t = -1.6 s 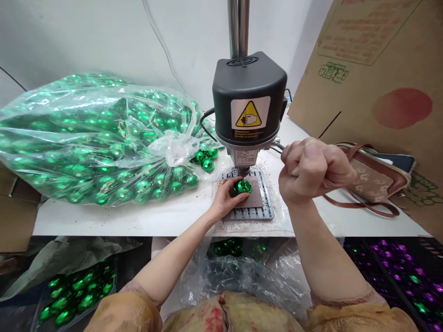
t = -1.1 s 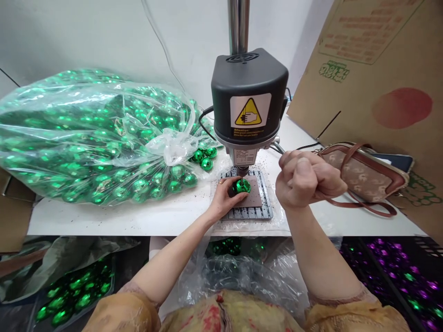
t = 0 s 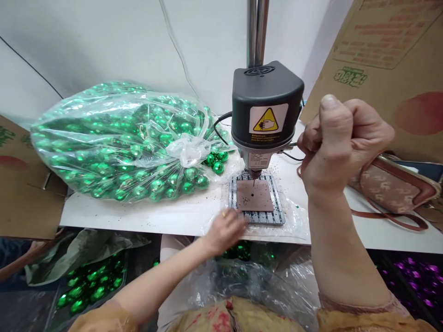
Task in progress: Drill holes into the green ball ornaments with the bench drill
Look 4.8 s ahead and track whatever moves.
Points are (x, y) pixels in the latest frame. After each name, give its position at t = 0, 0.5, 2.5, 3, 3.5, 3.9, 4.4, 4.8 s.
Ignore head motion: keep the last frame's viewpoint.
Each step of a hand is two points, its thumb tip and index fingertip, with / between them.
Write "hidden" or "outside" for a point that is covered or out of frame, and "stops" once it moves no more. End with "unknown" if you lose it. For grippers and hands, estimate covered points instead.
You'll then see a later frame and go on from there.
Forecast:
green ball ornament: hidden hidden (61, 236) (53, 247) (40, 264) hidden hidden hidden
green ball ornament: (218, 168) (218, 168) (218, 168) (218, 168) (218, 168) (218, 162) (227, 172) (238, 181)
left hand: (243, 227)/(246, 216) (223, 170)/(223, 160) (70, 236)/(51, 226) unknown

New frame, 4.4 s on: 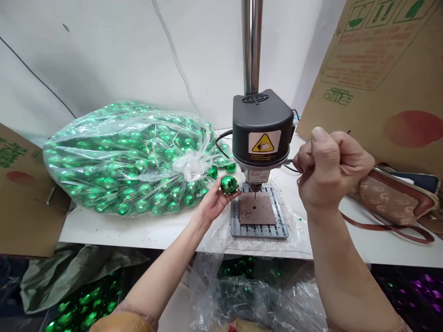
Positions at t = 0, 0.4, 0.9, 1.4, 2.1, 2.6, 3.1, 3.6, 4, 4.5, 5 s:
green ball ornament: (229, 185) (240, 193) (250, 198) (248, 197) (255, 203) (255, 202) (255, 203) (256, 203) (255, 203) (249, 274) hidden
left hand: (222, 176)/(226, 177) (240, 192)/(235, 186) (253, 201)/(247, 191) (250, 198)/(245, 188) (261, 211)/(253, 195) (262, 211)/(253, 196) (262, 211)/(253, 196) (262, 211)/(252, 196) (262, 209)/(252, 196) (249, 298)/(261, 287) (219, 175)/(223, 170)
right hand: (316, 131)/(315, 166) (317, 129)/(317, 164) (318, 130)/(320, 163) (318, 130)/(322, 164) (317, 130)/(322, 165) (318, 147)/(326, 179) (311, 168)/(320, 195) (305, 184)/(314, 202) (311, 153)/(320, 183) (314, 123)/(319, 157) (314, 126)/(315, 160)

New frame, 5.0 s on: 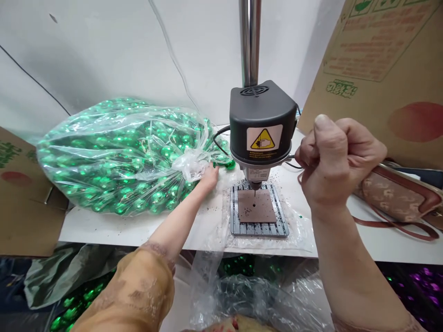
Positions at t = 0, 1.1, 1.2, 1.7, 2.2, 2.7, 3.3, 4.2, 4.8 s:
green ball ornament: (213, 167) (248, 201) (249, 199) (255, 199) (253, 198) (253, 198) (258, 201) (256, 200) (261, 249)
left hand: (218, 172)/(222, 167) (247, 203)/(241, 190) (250, 203)/(244, 190) (258, 205)/(249, 192) (254, 202)/(247, 189) (254, 201)/(248, 188) (262, 208)/(253, 192) (261, 208)/(253, 193) (265, 261)/(259, 245)
right hand: (320, 120)/(320, 158) (323, 122)/(322, 162) (323, 122)/(323, 162) (325, 123)/(324, 161) (320, 107)/(320, 150) (314, 92)/(320, 137) (320, 121)/(322, 162) (305, 184)/(319, 205) (318, 109)/(323, 148)

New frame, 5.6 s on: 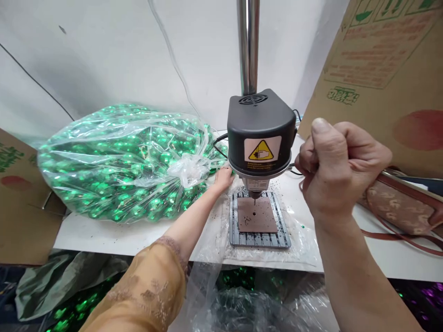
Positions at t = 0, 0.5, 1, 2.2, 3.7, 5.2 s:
green ball ornament: (228, 172) (240, 200) (259, 210) (264, 214) (261, 216) hidden
drill feed lever: (293, 164) (295, 168) (303, 167) (298, 171) (296, 170) (292, 162)
left hand: (240, 170)/(237, 165) (237, 197)/(235, 188) (250, 207)/(243, 195) (264, 218)/(253, 202) (264, 217)/(252, 201) (231, 174)/(231, 171)
right hand: (316, 124)/(319, 164) (318, 120)/(321, 164) (323, 117)/(321, 162) (326, 149)/(330, 188) (313, 138)/(323, 176) (312, 114)/(312, 153)

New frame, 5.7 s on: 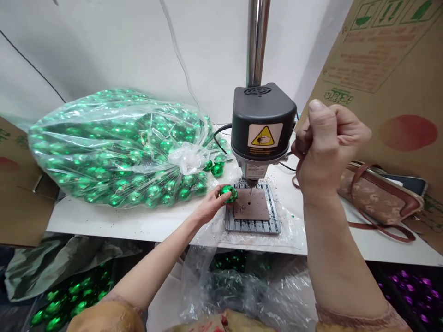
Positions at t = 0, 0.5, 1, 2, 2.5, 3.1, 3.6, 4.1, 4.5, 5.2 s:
green ball ornament: (228, 194) (244, 194) (250, 199) (251, 199) (250, 198) (245, 204) hidden hidden hidden hidden
green ball ornament: (217, 170) (217, 170) (217, 170) (217, 170) (217, 170) (217, 170) (217, 170) (237, 181) (251, 195) (254, 198)
drill feed lever: (290, 153) (292, 154) (292, 154) (288, 163) (289, 164) (290, 157) (289, 156) (290, 157) stops
left hand: (232, 192)/(231, 186) (248, 198)/(244, 185) (257, 207)/(250, 191) (257, 206)/(250, 190) (257, 206)/(249, 190) (253, 210)/(245, 196) (229, 197)/(234, 194) (236, 179)/(233, 174) (251, 199)/(247, 187) (256, 206)/(250, 190)
right hand: (315, 101)/(313, 137) (317, 99)/(321, 136) (317, 101)/(319, 139) (310, 168)/(314, 194) (307, 180)/(311, 198) (315, 120)/(322, 156) (320, 124)/(320, 160) (319, 125)/(321, 161) (321, 127)/(323, 162) (317, 155)/(322, 185)

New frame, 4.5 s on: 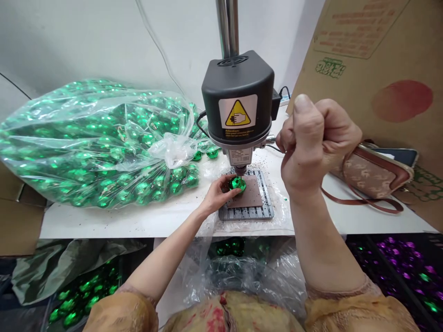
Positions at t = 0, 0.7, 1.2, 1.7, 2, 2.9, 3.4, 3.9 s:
green ball ornament: (238, 184) (242, 187) (242, 186) (240, 186) (238, 234) hidden hidden hidden
green ball ornament: (213, 153) (213, 153) (213, 153) (213, 153) (213, 153) (212, 153) (216, 179) (228, 181)
left hand: (242, 188)/(237, 176) (248, 195)/(240, 179) (248, 195)/(241, 180) (246, 193)/(237, 180) (248, 244)/(245, 223) (222, 155)/(216, 149) (215, 172)/(218, 171) (229, 178)/(224, 174)
right hand: (300, 99)/(306, 142) (298, 135)/(306, 168) (289, 157)/(300, 181) (295, 105)/(305, 148) (298, 91)/(304, 138) (297, 99)/(306, 144) (299, 102)/(302, 145) (299, 103)/(304, 145)

